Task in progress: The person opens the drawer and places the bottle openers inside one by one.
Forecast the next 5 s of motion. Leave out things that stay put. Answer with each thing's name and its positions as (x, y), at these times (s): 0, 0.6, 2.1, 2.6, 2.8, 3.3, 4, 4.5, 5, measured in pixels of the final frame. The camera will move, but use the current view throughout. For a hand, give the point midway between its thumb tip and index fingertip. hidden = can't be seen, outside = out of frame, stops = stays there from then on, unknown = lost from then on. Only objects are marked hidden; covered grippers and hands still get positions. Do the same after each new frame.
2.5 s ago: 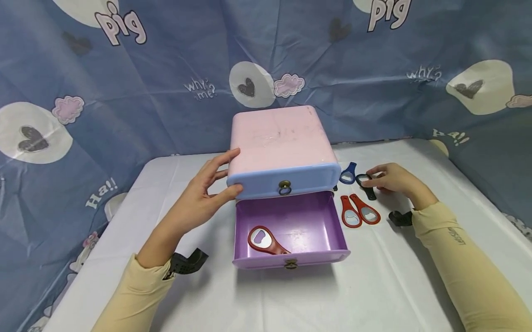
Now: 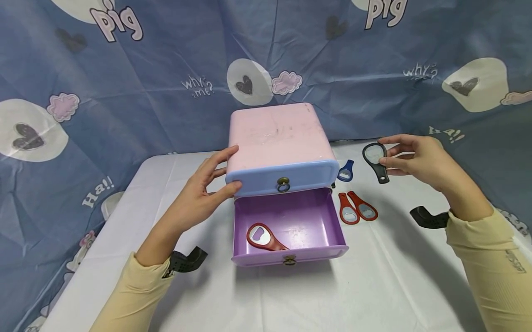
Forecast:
black bottle opener: (377, 160) (367, 159) (355, 179) (351, 193) (345, 194) (323, 204) (306, 217) (296, 225) (289, 227)
right hand: (373, 153) (363, 152) (350, 172) (347, 184) (340, 185) (316, 196) (294, 209) (282, 219) (276, 223)

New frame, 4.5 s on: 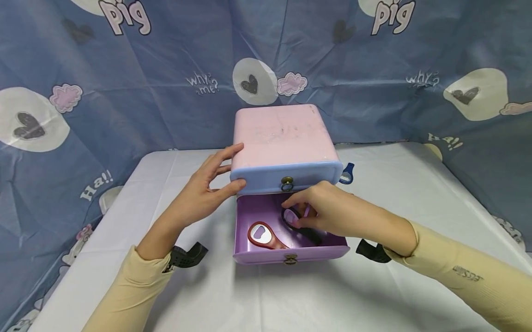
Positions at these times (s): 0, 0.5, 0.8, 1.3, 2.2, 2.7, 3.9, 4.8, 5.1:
black bottle opener: (298, 224) (291, 226) (289, 227) (283, 229) stops
red bottle opener: (371, 214) (371, 214) (371, 214) (371, 214) (371, 214) (371, 214) (366, 210) (381, 205) (391, 191)
right hand: (284, 218) (278, 222) (278, 222) (276, 223) (341, 195) (360, 198) (357, 213) (376, 201) (385, 189)

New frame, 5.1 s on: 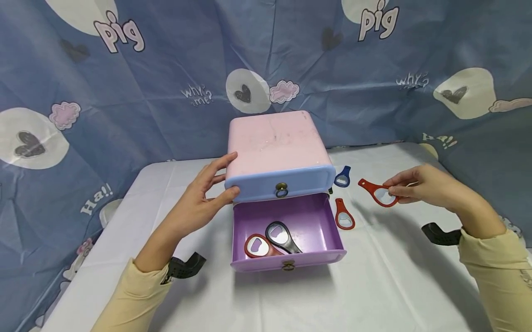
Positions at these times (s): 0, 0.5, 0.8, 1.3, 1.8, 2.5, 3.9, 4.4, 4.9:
red bottle opener: (381, 194) (379, 185) (370, 188) (357, 196) (360, 201) (341, 206) (312, 220) (308, 223) (307, 225)
right hand: (380, 191) (377, 182) (371, 185) (358, 193) (364, 196) (342, 202) (309, 216) (305, 220) (303, 221)

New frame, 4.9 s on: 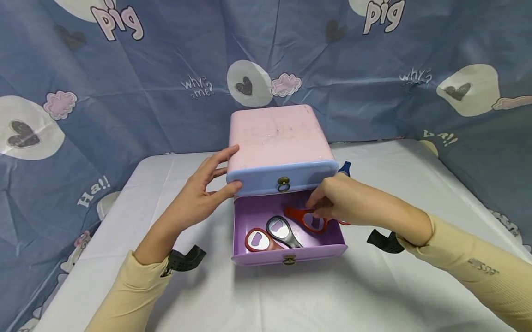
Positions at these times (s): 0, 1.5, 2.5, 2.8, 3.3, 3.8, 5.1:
red bottle opener: (309, 219) (306, 231) (306, 231) (306, 231) (306, 231) (306, 231) hidden
purple drawer with ring pull: (288, 234) (288, 234) (288, 234) (288, 234) (288, 235) (288, 234) (285, 212)
right hand: (305, 216) (302, 245) (288, 288) (288, 285) (287, 284) (286, 278) (283, 232)

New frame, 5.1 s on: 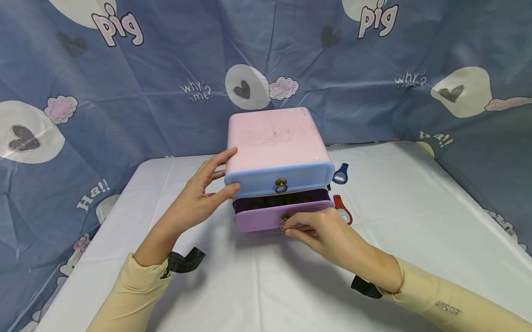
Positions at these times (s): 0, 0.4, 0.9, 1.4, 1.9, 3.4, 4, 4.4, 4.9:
purple drawer with ring pull: (283, 213) (282, 212) (280, 207) (281, 207) stops
purple drawer with ring pull: hidden hidden (269, 226) (269, 226) (269, 226) (280, 226) stops
right hand: (281, 233) (278, 224) (276, 219) (277, 220) (276, 235) (279, 240) stops

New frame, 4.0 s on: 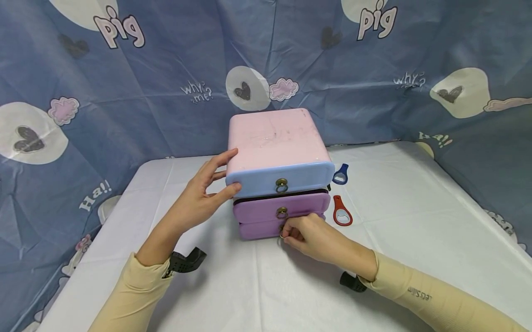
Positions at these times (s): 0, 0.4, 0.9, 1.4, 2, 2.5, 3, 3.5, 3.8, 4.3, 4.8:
purple drawer with ring pull: (280, 229) (280, 226) (280, 226) (281, 231) (282, 237) (283, 243) (284, 248) stops
right hand: (280, 240) (280, 239) (279, 240) (280, 252) (281, 267) (282, 279) (283, 288) (285, 296) (284, 302) (300, 284) (342, 209)

